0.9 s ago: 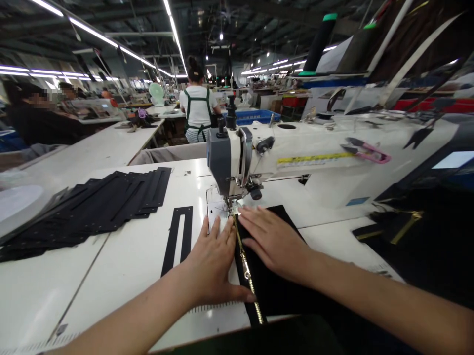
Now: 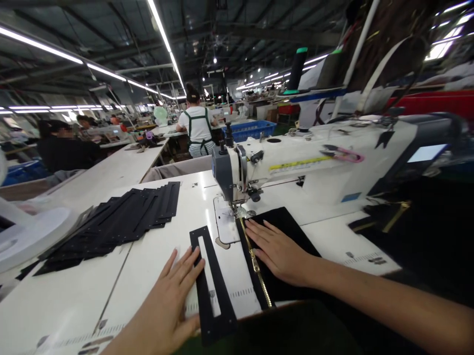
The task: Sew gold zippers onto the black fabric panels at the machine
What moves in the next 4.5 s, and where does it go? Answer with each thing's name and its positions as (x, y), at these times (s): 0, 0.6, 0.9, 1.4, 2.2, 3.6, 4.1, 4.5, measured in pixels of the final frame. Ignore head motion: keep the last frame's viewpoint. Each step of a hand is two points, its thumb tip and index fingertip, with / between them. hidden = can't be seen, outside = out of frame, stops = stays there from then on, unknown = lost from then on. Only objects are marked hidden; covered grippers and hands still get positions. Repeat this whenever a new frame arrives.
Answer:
black fabric panel with gold zipper: (281, 258) (286, 262) (281, 258) (284, 248) (285, 251) (274, 230) stops
black slotted zipper frame strip: (210, 277) (258, 270) (255, 268) (240, 255) (243, 257) (249, 241) stops
left hand: (197, 304)/(210, 262) (235, 244)/(247, 236) (237, 241)/(247, 237) (232, 246)/(245, 229) (236, 242)/(244, 233) (238, 228)/(245, 222) stops
right hand: (255, 251)/(243, 231) (257, 253)/(242, 232) (258, 250)/(244, 227) (255, 247)/(245, 223) (260, 246)/(251, 222) (258, 235)/(240, 217) stops

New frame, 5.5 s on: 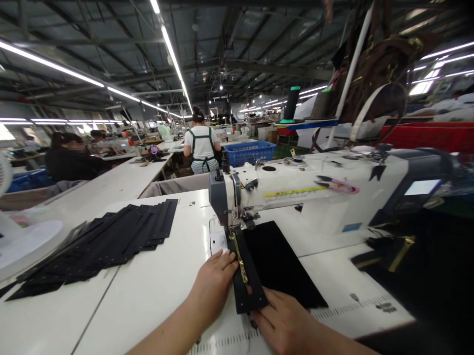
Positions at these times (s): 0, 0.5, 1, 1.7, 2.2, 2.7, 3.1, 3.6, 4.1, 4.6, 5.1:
black fabric panel with gold zipper: (274, 266) (275, 257) (267, 243) (263, 246) (264, 249) (266, 247) (264, 242) (265, 237) (265, 229) (264, 228) (264, 225)
black slotted zipper frame strip: (242, 266) (242, 258) (239, 246) (237, 251) (242, 256) (243, 251) (238, 250) (238, 244) (237, 236) stops
left hand: (231, 273)/(242, 265) (231, 260)/(240, 257) (232, 245)/(237, 245) (224, 262)/(237, 246) (232, 261)/(238, 251) (234, 260)/(242, 253) (232, 269)/(241, 264) (234, 262)/(240, 262) (231, 248)/(239, 244) (233, 249)/(238, 250) (231, 243)/(234, 245)
right hand: (259, 315)/(247, 314) (259, 296)/(246, 298) (247, 273)/(241, 275) (241, 251)/(236, 250) (241, 240)/(242, 239) (245, 230)/(246, 237) (252, 283)/(241, 277) (249, 270)/(242, 274) (243, 252)/(237, 257) (246, 252)/(237, 256) (244, 243)/(238, 249)

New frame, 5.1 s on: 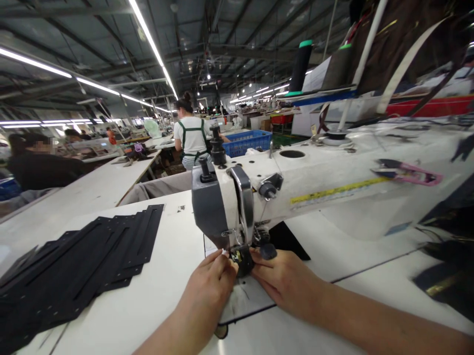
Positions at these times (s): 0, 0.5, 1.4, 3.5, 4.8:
black fabric panel with gold zipper: (280, 239) (279, 237) (277, 235) (305, 319) (296, 305)
black slotted zipper frame strip: (240, 254) (239, 253) (238, 256) (278, 256) (279, 245)
left hand: (235, 270)/(240, 270) (233, 271)/(239, 272) (230, 264)/(236, 266) (240, 286)/(245, 279) (235, 276)/(241, 268)
right hand: (255, 271)/(246, 279) (253, 267)/(249, 275) (252, 266)/(248, 275) (278, 246)/(282, 249) (253, 274)/(243, 262)

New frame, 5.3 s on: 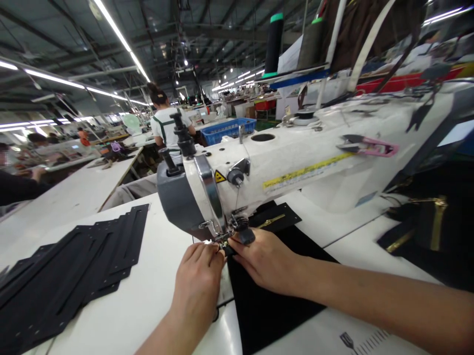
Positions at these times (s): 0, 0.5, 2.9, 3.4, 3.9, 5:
black fabric panel with gold zipper: (278, 278) (270, 273) hidden (281, 310) (273, 296) (288, 301)
black slotted zipper frame strip: (261, 226) (259, 225) hidden (223, 313) (234, 313) (247, 316)
left hand: (223, 256)/(226, 257) (222, 253)/(224, 257) (221, 320)/(237, 317) (203, 295)/(217, 276) (222, 279)/(231, 274) (224, 288)/(232, 283)

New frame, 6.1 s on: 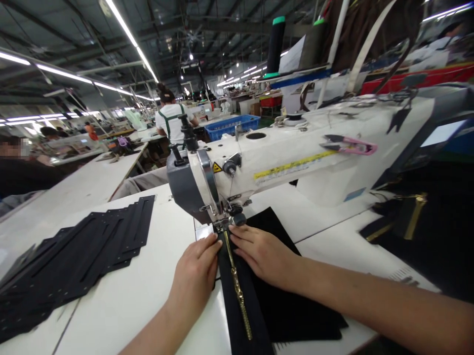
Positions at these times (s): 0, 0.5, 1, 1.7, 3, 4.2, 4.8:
black fabric panel with gold zipper: (273, 278) (275, 273) (273, 268) (270, 258) (264, 253) (258, 230) (255, 228)
black slotted zipper frame strip: (238, 291) (241, 289) (244, 282) (241, 277) (233, 269) (226, 239) (228, 240)
left hand: (216, 254)/(224, 245) (222, 255)/(231, 248) (222, 249)/(229, 244) (224, 258)/(230, 252) (226, 304)/(240, 288) (220, 254)/(230, 248) (212, 264)/(228, 244)
right hand: (236, 252)/(227, 239) (236, 250)/(227, 238) (236, 244)/(227, 238) (237, 251)/(225, 237) (257, 311)/(238, 300) (239, 260)/(227, 249) (228, 236)/(232, 235)

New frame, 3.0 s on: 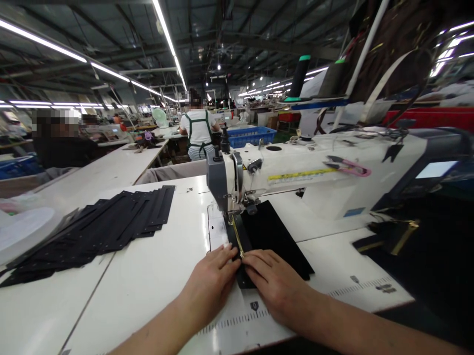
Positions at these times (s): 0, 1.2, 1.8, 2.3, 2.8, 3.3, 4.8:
black fabric panel with gold zipper: (267, 239) (264, 223) (261, 222) (260, 222) (258, 215) (260, 217) (260, 210)
black slotted zipper frame strip: (241, 247) (236, 226) (236, 228) (237, 225) (234, 219) stops
left hand: (233, 270)/(244, 262) (231, 235)/(238, 233) (222, 244)/(237, 231) (225, 241)/(238, 231) (226, 240)/(233, 234) (230, 236)/(235, 236) (229, 231)/(235, 231)
right hand: (256, 277)/(241, 270) (245, 243)/(236, 234) (238, 225)/(240, 225) (238, 217)/(241, 221) (243, 234)/(238, 234) (241, 237)/(233, 235) (242, 229)/(235, 225)

